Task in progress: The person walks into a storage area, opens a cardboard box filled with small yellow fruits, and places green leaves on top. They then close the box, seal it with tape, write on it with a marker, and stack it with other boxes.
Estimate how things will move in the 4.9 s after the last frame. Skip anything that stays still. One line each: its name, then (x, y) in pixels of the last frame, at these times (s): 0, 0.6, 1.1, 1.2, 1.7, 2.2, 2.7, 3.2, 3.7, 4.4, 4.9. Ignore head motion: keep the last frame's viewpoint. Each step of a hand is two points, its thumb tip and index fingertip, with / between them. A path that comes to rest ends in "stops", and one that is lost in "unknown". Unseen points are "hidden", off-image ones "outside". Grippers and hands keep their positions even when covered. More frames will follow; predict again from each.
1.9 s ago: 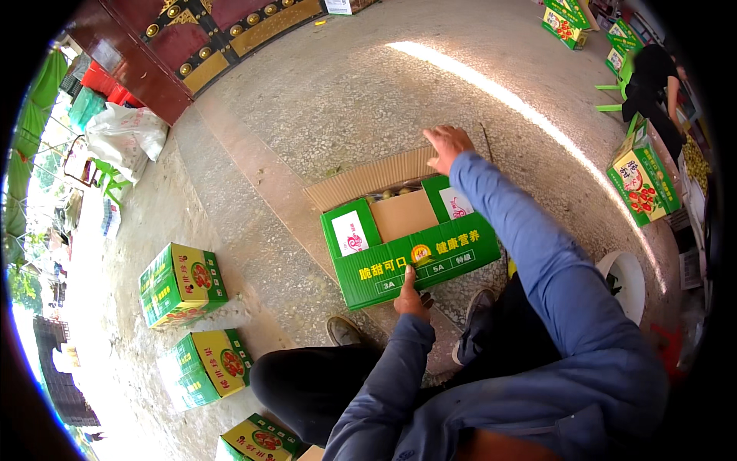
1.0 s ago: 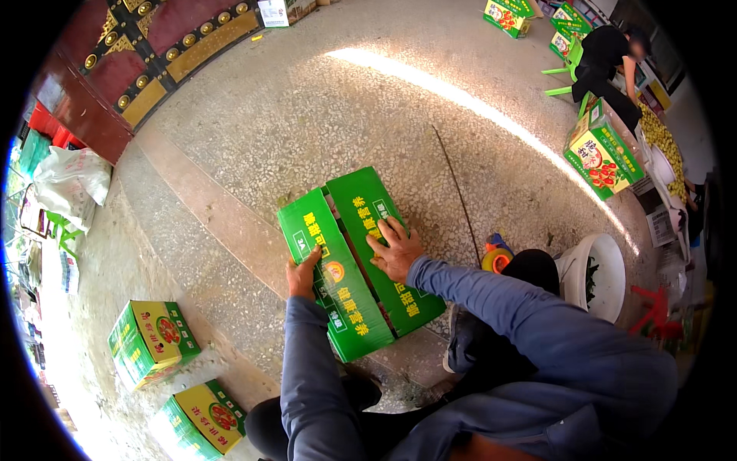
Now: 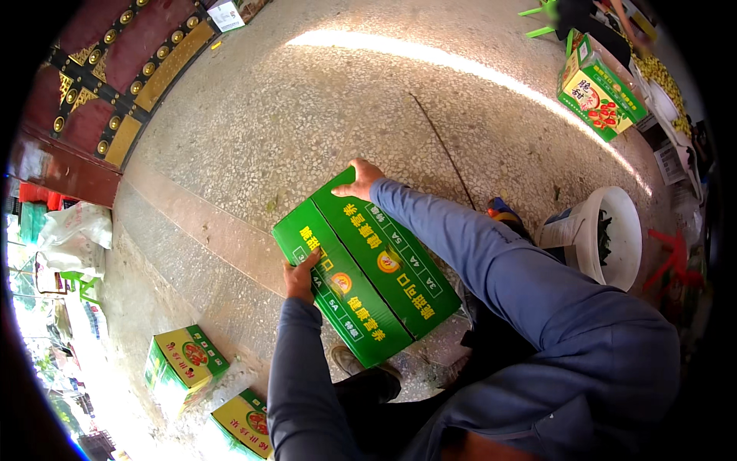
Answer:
blue and orange tape dispenser with yellow tape roll: (500, 210) (500, 210) (500, 210) (504, 220) (428, 164) (314, 254) (299, 268) (285, 300) (298, 276) (322, 261) (371, 172)
left hand: (319, 252)/(314, 247) (320, 212)/(298, 195) (318, 207)/(309, 193) (316, 209)/(308, 194) (322, 208)/(311, 192) (309, 206)/(304, 193) (306, 259)/(325, 252) (278, 300)/(288, 303) (325, 291)/(332, 291) (379, 199)/(382, 189) (377, 191)/(376, 193)
right hand: (335, 194)/(354, 163) (330, 199)/(348, 169) (499, 206)/(506, 193) (505, 225)/(510, 216) (445, 180)/(445, 159) (368, 252)/(328, 237) (373, 244)/(327, 235) (374, 247)/(336, 249) (364, 262)/(332, 262) (365, 265)/(334, 268) (453, 205)/(423, 208)

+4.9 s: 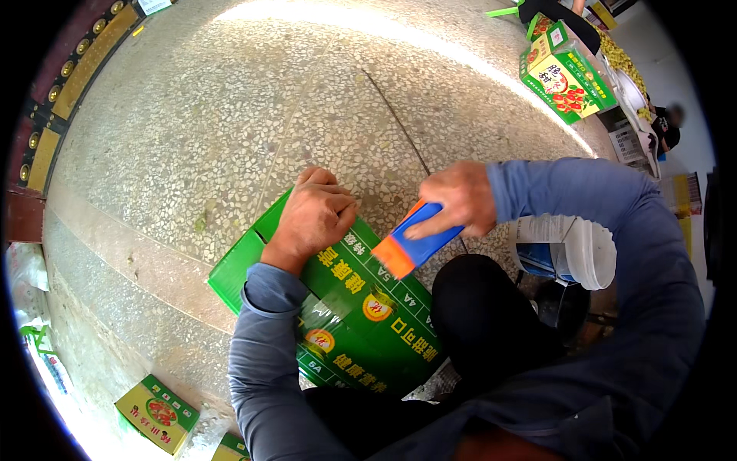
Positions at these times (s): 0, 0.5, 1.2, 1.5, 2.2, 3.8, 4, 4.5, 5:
green and yellow fruit box: (343, 309) (352, 310) (313, 290) (312, 300) (296, 344) (308, 297) (299, 290) (316, 287) (320, 285)
blue and orange tape dispenser with yellow tape roll: (416, 240) (428, 202) (450, 212) (274, 387) (262, 374) (288, 345) (348, 275) (415, 191) (413, 163)
left hand: (349, 207)/(347, 210) (348, 201)/(345, 200) (240, 317)/(208, 303) (239, 319)/(211, 308) (224, 360)/(252, 351) (217, 345)/(219, 344) (217, 348)/(212, 350) (336, 236)/(297, 219) (383, 190)/(356, 168)
right hand: (457, 224)/(422, 233) (409, 242)/(387, 238) (441, 219)/(436, 164) (311, 363)/(261, 330) (306, 344)/(246, 341) (322, 311)/(284, 319) (373, 246)/(329, 256) (431, 178)/(396, 187) (384, 211)/(374, 204)

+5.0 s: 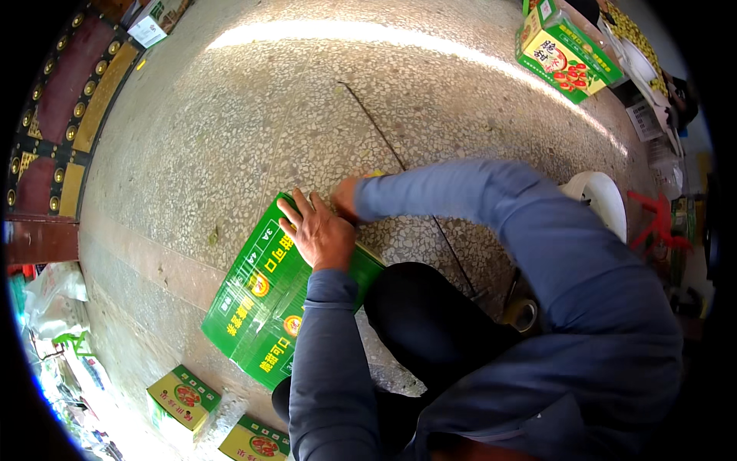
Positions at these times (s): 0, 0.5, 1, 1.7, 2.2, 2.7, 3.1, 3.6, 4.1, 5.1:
green and yellow fruit box: (282, 294) (296, 292) (306, 284) (290, 290) stops
blue and orange tape dispenser with yellow tape roll: (373, 176) (450, 185) (465, 181) stops
black marker pen: hidden hidden (511, 273) (423, 305) (322, 455) (228, 320) (221, 295) (230, 312) (226, 306) (229, 260)
left hand: (333, 210)/(308, 194) (321, 223)/(310, 206) (279, 241)/(263, 228) (305, 414)/(272, 403) (341, 457)/(329, 452) outside/(355, 460) outside outside outside outside
right hand: (355, 222)/(348, 216) (450, 189)/(452, 164) (494, 285)/(500, 283) (444, 312)/(438, 297) outside (221, 333)/(222, 327) (214, 311)/(217, 302) (229, 328)/(231, 320) (222, 321)/(225, 315) (223, 277)/(225, 273)

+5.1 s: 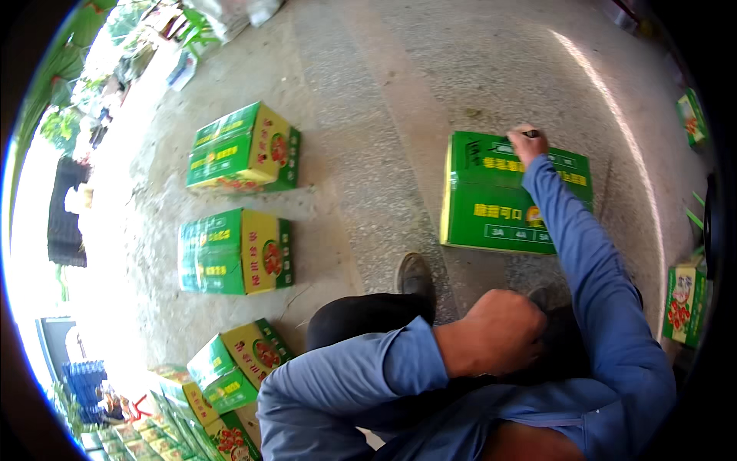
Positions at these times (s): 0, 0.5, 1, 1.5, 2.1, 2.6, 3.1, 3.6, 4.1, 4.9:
black marker pen: (529, 134) (512, 143) (554, 146) (587, 172) (598, 219) (630, 237) (602, 304) (589, 296) (624, 306) (627, 291)
left hand: (540, 348)/(515, 336) (537, 348)/(517, 335) (536, 342)/(514, 330) (536, 342)/(515, 332) (544, 325)/(526, 314) (556, 290)/(536, 281) (574, 315)/(564, 300) (577, 299)/(569, 287) (595, 291)/(592, 285) (602, 302)/(594, 302)
right hand: (509, 133)/(509, 133) (493, 143)/(496, 142) (538, 140)/(538, 142) (579, 169)/(579, 169) (585, 218)/(587, 217) (620, 235)/(617, 230) (604, 318)/(601, 307) (590, 306)/(578, 297) (616, 306)/(601, 317) (622, 284)/(612, 284)

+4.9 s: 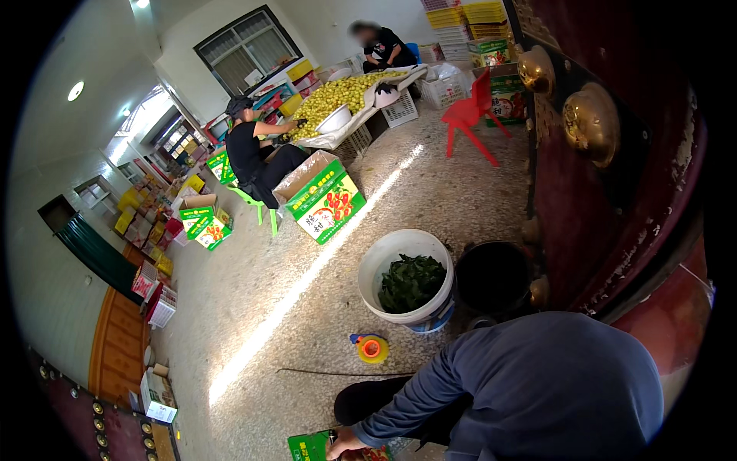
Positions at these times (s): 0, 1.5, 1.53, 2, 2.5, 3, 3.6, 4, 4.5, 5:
green and yellow fruit box: (322, 449) (322, 449) (322, 449) outside outside (382, 429) (396, 459) outside hidden hidden
right hand: (327, 459)/(333, 460) (384, 357)/(377, 349) (371, 363)/(364, 355) (308, 431)/(314, 415) (314, 428)/(327, 418) (313, 381)/(322, 382) (311, 420)/(326, 414) outside unknown

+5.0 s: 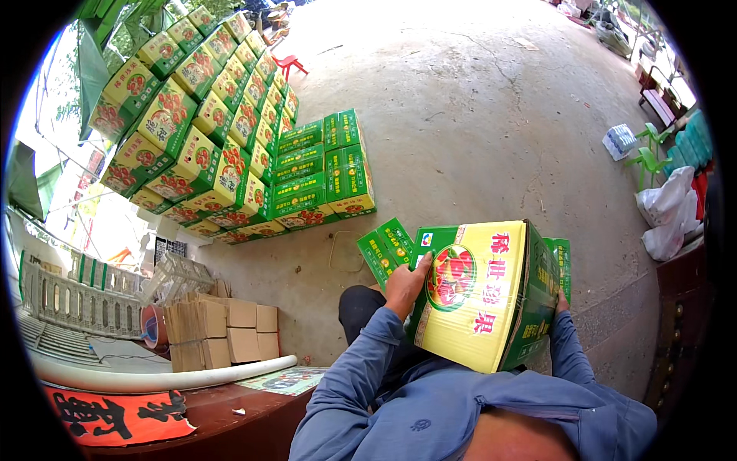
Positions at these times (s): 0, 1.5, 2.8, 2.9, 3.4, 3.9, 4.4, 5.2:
green and yellow fruit box: (484, 294) (288, 187) (279, 190) stops
green and yellow fruit box: (388, 250) (388, 250) (400, 276) (402, 274) (380, 269) (388, 231) (342, 140) (328, 109)
left hand: (427, 256)/(417, 275) (282, 218)/(287, 216) (374, 236)/(372, 242) (375, 235)/(373, 242) (364, 214)/(360, 225) (341, 215)/(348, 230) (294, 157)/(307, 165) (305, 140)/(315, 139)
right hand: (561, 287)/(549, 292) (269, 151)/(276, 148) (446, 298)/(437, 305) (444, 296)/(437, 304) (434, 283)/(425, 284) (452, 194)/(446, 202) (367, 76)/(366, 85) (301, 73)/(308, 79)

